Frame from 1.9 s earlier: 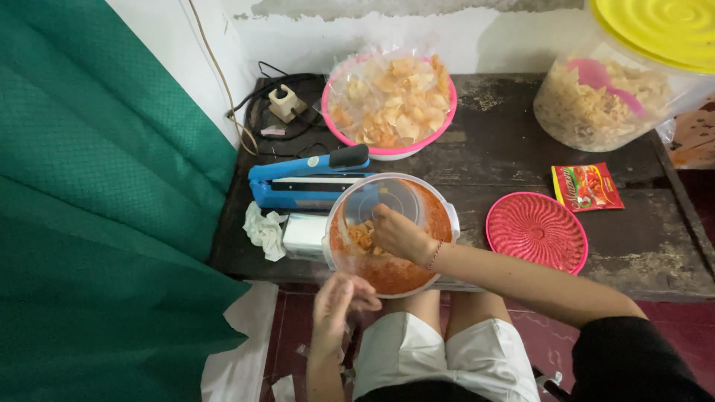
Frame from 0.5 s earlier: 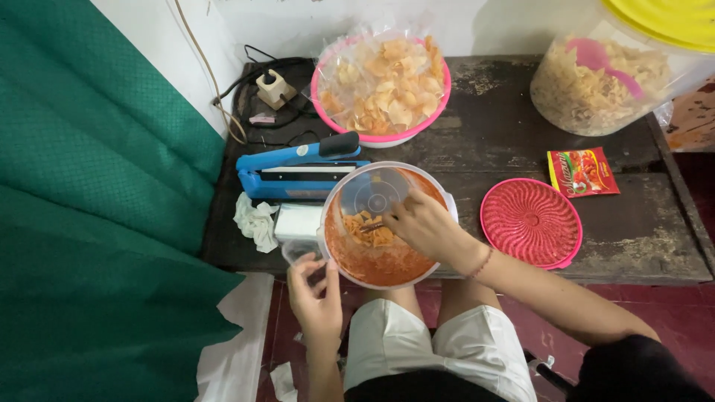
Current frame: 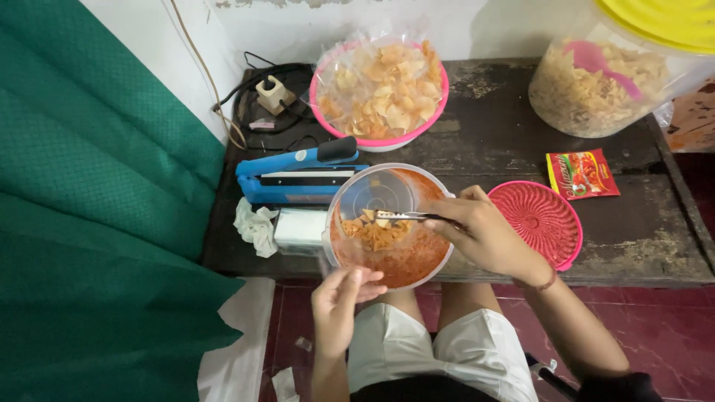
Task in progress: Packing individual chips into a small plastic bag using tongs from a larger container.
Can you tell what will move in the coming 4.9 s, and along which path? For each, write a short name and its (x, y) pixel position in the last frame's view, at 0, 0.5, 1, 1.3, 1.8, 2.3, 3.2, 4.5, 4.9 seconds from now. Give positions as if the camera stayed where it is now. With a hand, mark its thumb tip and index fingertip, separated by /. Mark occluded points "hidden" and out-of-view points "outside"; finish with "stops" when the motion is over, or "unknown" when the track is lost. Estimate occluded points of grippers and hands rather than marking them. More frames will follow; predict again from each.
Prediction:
metal tongs with black handle: (416, 216) (440, 230) (450, 238) (451, 238) (447, 229) (399, 243) (382, 233) (396, 237) (395, 235)
small clear plastic bag: (344, 274) (376, 264) (386, 268) (388, 270) (382, 263) (322, 290) (302, 280) (325, 278) (320, 278)
seasoned chip: (370, 216) (394, 230) (403, 242) (405, 244) (373, 269) (344, 290) (325, 282) (348, 285) (343, 284)
left hand: (357, 273)/(371, 269) (400, 269)/(398, 266) (404, 265)/(400, 258) (413, 271)/(412, 263) (400, 273)/(403, 262) (340, 293)/(349, 283) (313, 280)/(327, 277) (336, 275)/(350, 275) (330, 275)/(345, 274)
right hand: (427, 225)/(411, 214) (449, 242)/(430, 225) (458, 248)/(433, 237) (460, 247)/(438, 246) (454, 241)/(430, 225) (415, 237)/(414, 243) (405, 229)/(397, 233) (411, 240)/(411, 247) (409, 234)/(414, 247)

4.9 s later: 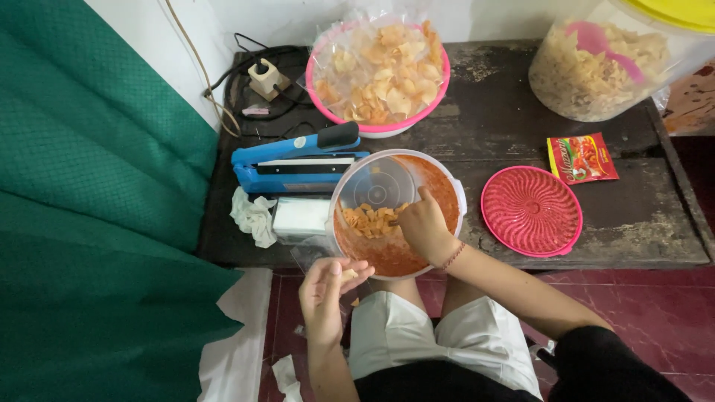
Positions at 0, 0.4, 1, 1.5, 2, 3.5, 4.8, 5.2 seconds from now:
metal tongs with black handle: (397, 222) (404, 217) (460, 241) (469, 249) (469, 249) (378, 226) (368, 211) (383, 218)
small clear plastic bag: (326, 268) (332, 264) (372, 270) (377, 273) (387, 272) (326, 280) (342, 266) (351, 264)
seasoned chip: hidden hidden (399, 239) (409, 248) (407, 252) hidden hidden hidden
left hand: (336, 265)/(351, 263) (341, 264)/(353, 258) (396, 260)/(394, 256) (391, 257)/(383, 250) (413, 260)/(401, 258) (331, 278)/(330, 264) (335, 257)/(341, 239) (345, 251)/(360, 244)
right hand: (410, 221)/(416, 234) (430, 217)/(423, 224) (474, 254)/(452, 236) (488, 261)/(464, 247) (487, 262)/(468, 250) (378, 228)/(393, 221) (390, 215)/(382, 216) (401, 220)/(403, 221)

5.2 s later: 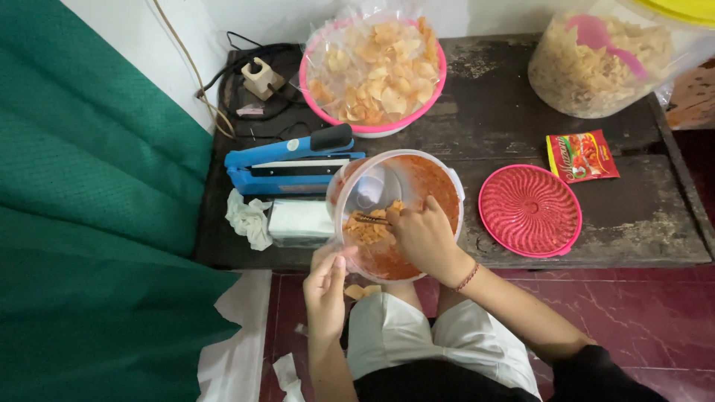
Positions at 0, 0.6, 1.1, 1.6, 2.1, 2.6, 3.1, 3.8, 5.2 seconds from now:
metal tongs with black handle: (380, 221) (388, 227) (399, 227) (422, 217) (421, 214) (419, 216) (435, 228) (456, 256) hidden
small clear plastic bag: (346, 270) (337, 277) (338, 281) (360, 279) (359, 271) (333, 283) (367, 297) (383, 286) (299, 297)
seasoned chip: hidden (359, 220) (369, 216) (390, 199) (391, 197) (389, 198) (390, 208) (403, 255) hidden
left hand: (340, 258)/(355, 249) (328, 263)/(341, 253) (324, 274)/(329, 258) (342, 268)/(351, 252) (346, 265)/(356, 251) (321, 281)/(338, 286) (371, 286)/(372, 279) (399, 289)/(388, 281) (300, 293)/(304, 284)
right hand: (398, 223)/(400, 225) (394, 233)/(408, 235) (413, 236)/(416, 230) (432, 230)/(433, 221) (433, 227)/(431, 223) (432, 229)/(430, 223) (442, 238)/(427, 228) (465, 266)/(437, 265) (376, 230)/(386, 230)

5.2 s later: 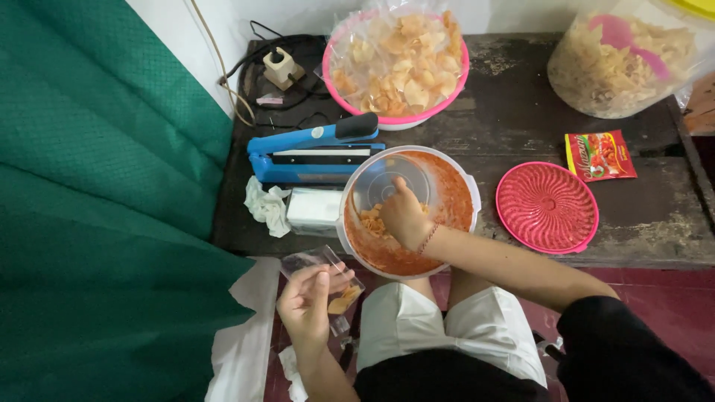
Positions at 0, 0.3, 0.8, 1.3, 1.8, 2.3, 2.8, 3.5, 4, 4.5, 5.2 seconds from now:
metal tongs with black handle: hidden hidden (385, 220) (398, 214) (400, 217) (401, 219) (396, 218) (445, 209) (477, 222) (481, 228) (479, 232)
small clear plastic bag: (324, 279) (325, 277) (333, 276) (339, 276) (341, 274) (343, 272) (343, 273) (372, 274) (411, 269) stops
seasoned chip: hidden hidden hidden hidden hidden hidden hidden (395, 205) (420, 217) (424, 224) (422, 229)
left hand: (325, 275)/(328, 267) (327, 272)/(331, 263) (334, 269)/(338, 261) (341, 267)/(346, 259) (344, 264)/(349, 256) (347, 262)/(353, 255) (347, 263)/(353, 256) (370, 262)/(375, 255) (423, 267)/(423, 256) stops
right hand: (392, 221)/(402, 222) (390, 217)/(402, 222) (396, 211)/(409, 222) (417, 209)/(423, 223) (409, 214)/(419, 230) (412, 214)/(423, 228) (407, 214)/(417, 226) (455, 220)/(438, 209) (485, 231)/(460, 224) (486, 238)/(459, 231) (484, 243)/(456, 230)

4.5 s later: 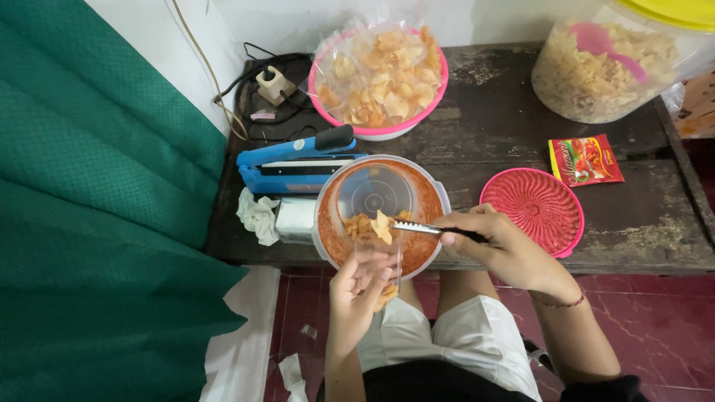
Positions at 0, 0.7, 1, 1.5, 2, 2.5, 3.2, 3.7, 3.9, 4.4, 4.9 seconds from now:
metal tongs with black handle: (436, 230) (434, 234) (434, 235) (430, 235) (429, 234) (423, 226) (384, 227) (387, 229) (389, 237) (390, 223) (389, 224)
small clear plastic bag: (378, 272) (376, 273) (375, 273) (373, 273) (373, 272) (317, 267) (282, 277) (281, 273) (285, 272) (288, 270) (292, 270)
left hand: (389, 271)/(387, 260) (387, 271)/(387, 262) (386, 271)/(386, 261) (382, 272)/(381, 261) (384, 272)/(383, 260) (312, 268)/(323, 251) (287, 277)/(289, 269) (287, 272)/(291, 265) (291, 271)/(297, 266) (295, 270)/(299, 266) (300, 268)/(305, 264)
right hand: (439, 240)/(417, 234) (437, 245)/(414, 232) (434, 245)/(413, 235) (435, 246)/(415, 234) (436, 246)/(418, 234) (430, 239)/(414, 219) (401, 227)/(401, 230) (406, 224)/(409, 238) (405, 227)/(410, 239) (409, 217)/(410, 228) (407, 223)/(410, 234)

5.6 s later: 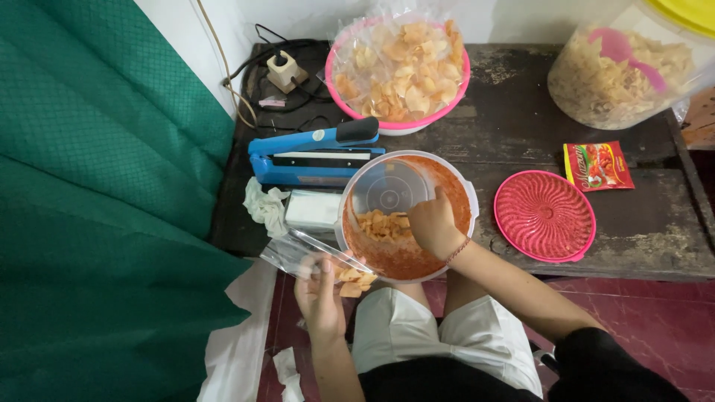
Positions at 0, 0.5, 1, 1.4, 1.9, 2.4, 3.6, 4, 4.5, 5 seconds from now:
metal tongs with black handle: (402, 216) (402, 215) (403, 218) (404, 224) (400, 221) (422, 214) (402, 226) (400, 223) (421, 211) (412, 225)
small clear plastic bag: (318, 264) (321, 263) (319, 264) (320, 264) (322, 264) (337, 258) (342, 260) (342, 259) (357, 255) (357, 254)
left hand: (329, 265)/(331, 259) (331, 264)/(334, 260) (329, 265)/(331, 259) (329, 265)/(330, 261) (330, 264)/(333, 258) (338, 259)/(340, 236) (349, 262)/(352, 242) (348, 260)/(352, 242) (362, 257)/(367, 239) (362, 257)/(368, 238)
right hand: (423, 219)/(426, 233) (424, 218)/(424, 230) (423, 214)/(425, 228) (425, 221)/(428, 232) (426, 213)/(424, 229) (437, 219)/(430, 215) (418, 221)/(425, 237) (422, 216)/(422, 230) (433, 213)/(432, 209) (428, 227)/(427, 224)

